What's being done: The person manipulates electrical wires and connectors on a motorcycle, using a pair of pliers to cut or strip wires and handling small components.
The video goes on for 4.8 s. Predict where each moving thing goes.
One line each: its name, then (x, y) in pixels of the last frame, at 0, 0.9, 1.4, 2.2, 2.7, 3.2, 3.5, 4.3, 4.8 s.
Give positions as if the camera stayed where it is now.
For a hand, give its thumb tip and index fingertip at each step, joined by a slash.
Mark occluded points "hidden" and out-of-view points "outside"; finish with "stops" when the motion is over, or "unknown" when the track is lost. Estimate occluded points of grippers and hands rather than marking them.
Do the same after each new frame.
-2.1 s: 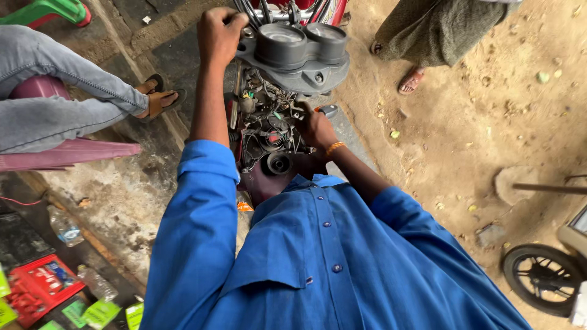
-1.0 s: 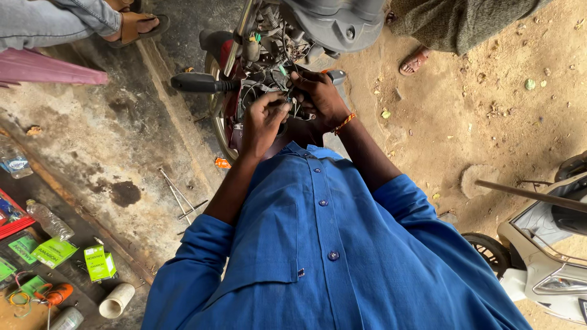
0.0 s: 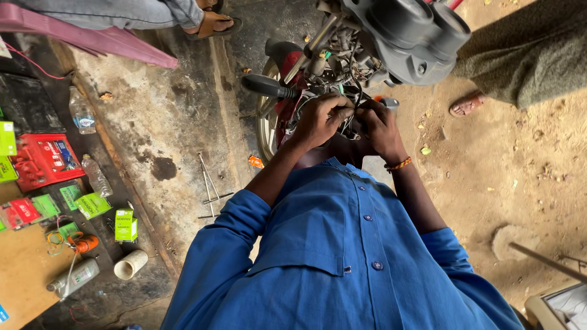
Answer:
left hand: (350, 110)/(351, 105) (323, 62)/(326, 76) (350, 119)/(356, 106) (342, 114)/(345, 112) (342, 109)/(349, 107) (352, 115)/(352, 109) (352, 110)/(351, 110) (351, 118)/(354, 104) (345, 117)/(346, 111)
right hand: (364, 110)/(357, 110) (358, 121)/(359, 125) (366, 116)/(363, 124) (359, 117)/(361, 126) (365, 115)/(362, 126) (361, 114)/(359, 125) (363, 111)/(361, 121) (361, 114)/(362, 121) (353, 119)/(354, 116)

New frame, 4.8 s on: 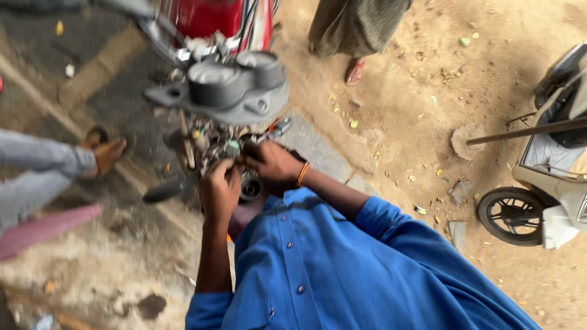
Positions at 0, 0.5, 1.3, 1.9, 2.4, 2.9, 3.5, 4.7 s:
thin electrical wires with connector: (238, 159) (232, 167) (238, 178) (228, 181) (236, 184) (242, 179) (252, 172) (245, 176)
left hand: (237, 166)/(234, 160) (225, 171)/(229, 175) (242, 185)/(246, 187) (238, 201)/(233, 201) (228, 206)/(223, 209) (204, 215)/(194, 223) (157, 263)/(143, 262) (244, 181)/(237, 174)
right hand: (245, 161)/(247, 157) (234, 164)/(237, 170) (236, 170)/(238, 171) (237, 170)/(246, 178) (245, 168)/(255, 175) (245, 167)/(254, 175) (255, 163)/(259, 167) (252, 177)/(254, 176)

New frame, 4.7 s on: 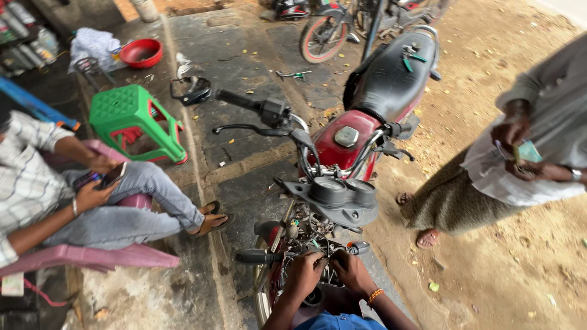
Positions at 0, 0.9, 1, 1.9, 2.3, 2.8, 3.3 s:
thin electrical wires with connector: (327, 258) (331, 249) (333, 248) (327, 264) (333, 273) (325, 276) (325, 275)
pale green banknote: (527, 152) (527, 152) (527, 152) (527, 152) (527, 152) (527, 152) (508, 189)
left hand: (327, 261)/(322, 252) (332, 254)/(331, 252) (333, 253)/(332, 251) (316, 251)/(339, 257) (325, 259)/(332, 274) (321, 268)/(326, 278) (319, 268)/(324, 277)
right hand: (333, 261)/(334, 262) (335, 258)/(332, 242) (338, 254)/(333, 245) (325, 274)/(333, 252) (436, 227)/(425, 237) (506, 216)/(485, 212) (516, 193)/(499, 195)

